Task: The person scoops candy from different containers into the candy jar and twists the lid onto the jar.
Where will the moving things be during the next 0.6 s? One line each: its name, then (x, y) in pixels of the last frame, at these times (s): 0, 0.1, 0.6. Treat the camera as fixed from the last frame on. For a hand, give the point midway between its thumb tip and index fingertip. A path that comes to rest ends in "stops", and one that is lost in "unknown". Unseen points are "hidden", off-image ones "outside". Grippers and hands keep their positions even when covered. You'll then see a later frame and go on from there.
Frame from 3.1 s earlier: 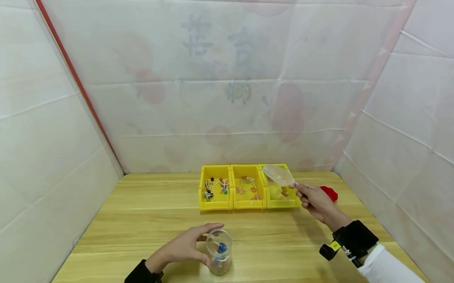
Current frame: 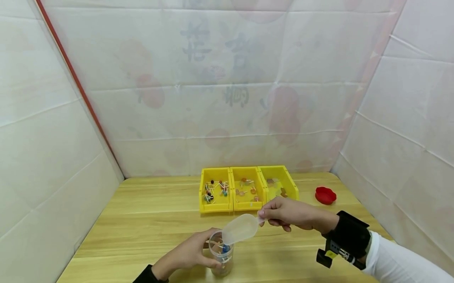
translucent plastic scoop: (241, 229) (241, 229) (244, 215)
left hand: (228, 252) (227, 252) (223, 242)

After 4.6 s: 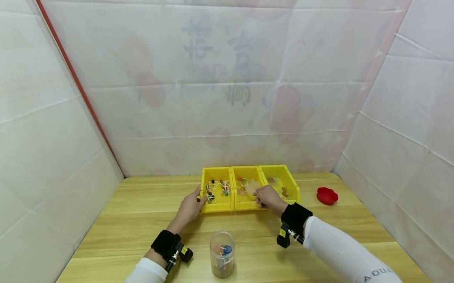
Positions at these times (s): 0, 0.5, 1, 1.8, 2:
translucent plastic scoop: hidden (251, 196) (248, 190) stops

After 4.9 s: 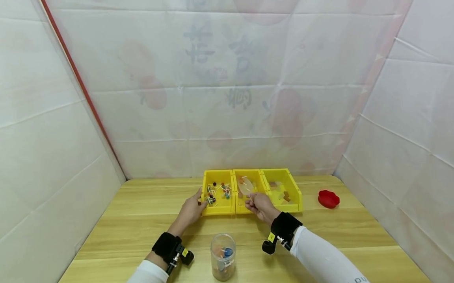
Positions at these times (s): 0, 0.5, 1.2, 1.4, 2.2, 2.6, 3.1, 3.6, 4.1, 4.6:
translucent plastic scoop: (245, 186) (245, 185) (248, 185) (250, 185) (254, 187) (255, 189) (251, 200) (248, 215) (246, 230) (248, 232)
left hand: (206, 196) (206, 196) (202, 201) (203, 204) (221, 234) (228, 249) (229, 253) stops
right hand: (253, 197) (253, 196) (259, 195) (261, 196) (271, 197) (274, 199) (276, 208) (275, 218) (274, 228) (271, 228)

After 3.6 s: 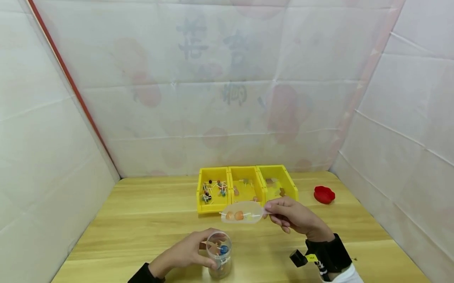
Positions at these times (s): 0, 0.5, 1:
translucent plastic scoop: (243, 212) (241, 227) (243, 229)
right hand: (271, 216) (269, 226) (266, 225)

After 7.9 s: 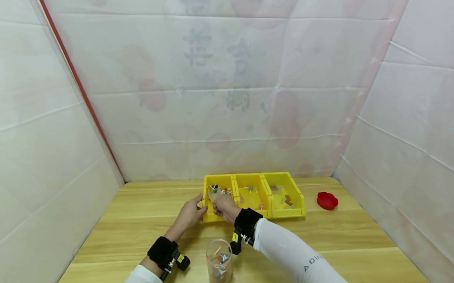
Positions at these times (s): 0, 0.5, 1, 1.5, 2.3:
translucent plastic scoop: hidden (215, 193) (216, 192) (217, 190) (221, 185)

